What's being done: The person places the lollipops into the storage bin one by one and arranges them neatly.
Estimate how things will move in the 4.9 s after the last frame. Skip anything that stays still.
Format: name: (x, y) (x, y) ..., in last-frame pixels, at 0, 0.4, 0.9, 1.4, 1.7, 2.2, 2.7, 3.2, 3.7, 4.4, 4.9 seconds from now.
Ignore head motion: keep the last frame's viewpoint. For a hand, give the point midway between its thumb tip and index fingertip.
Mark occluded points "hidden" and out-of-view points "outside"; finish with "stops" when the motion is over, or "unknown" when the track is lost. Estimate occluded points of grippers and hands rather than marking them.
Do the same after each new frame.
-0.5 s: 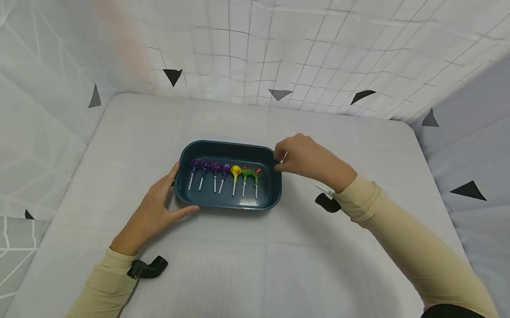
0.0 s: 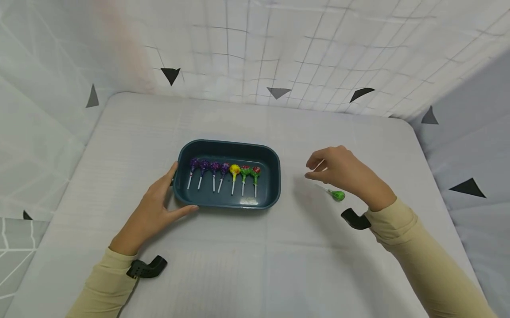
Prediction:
green lollipop with white stick: (334, 193) (334, 193) (333, 194) (329, 196) (335, 199) (336, 197) (335, 198) (335, 198) (333, 198) (326, 190) (316, 184)
right hand: (313, 175) (332, 183) (342, 195) (338, 195) (338, 195) (337, 196) (338, 196) (338, 196) (337, 195) (330, 187) (321, 180)

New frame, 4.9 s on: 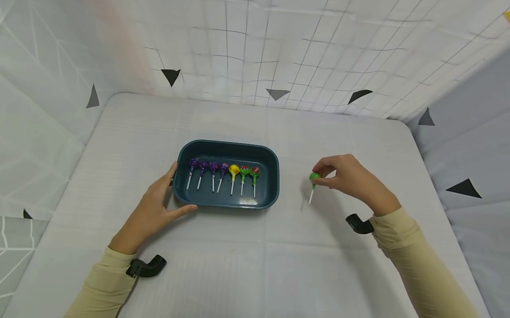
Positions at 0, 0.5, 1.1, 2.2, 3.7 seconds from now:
green lollipop with white stick: (314, 183) (305, 176) (289, 171) (266, 174) (265, 181)
right hand: (319, 180) (310, 175) (294, 169) (272, 172) (265, 169)

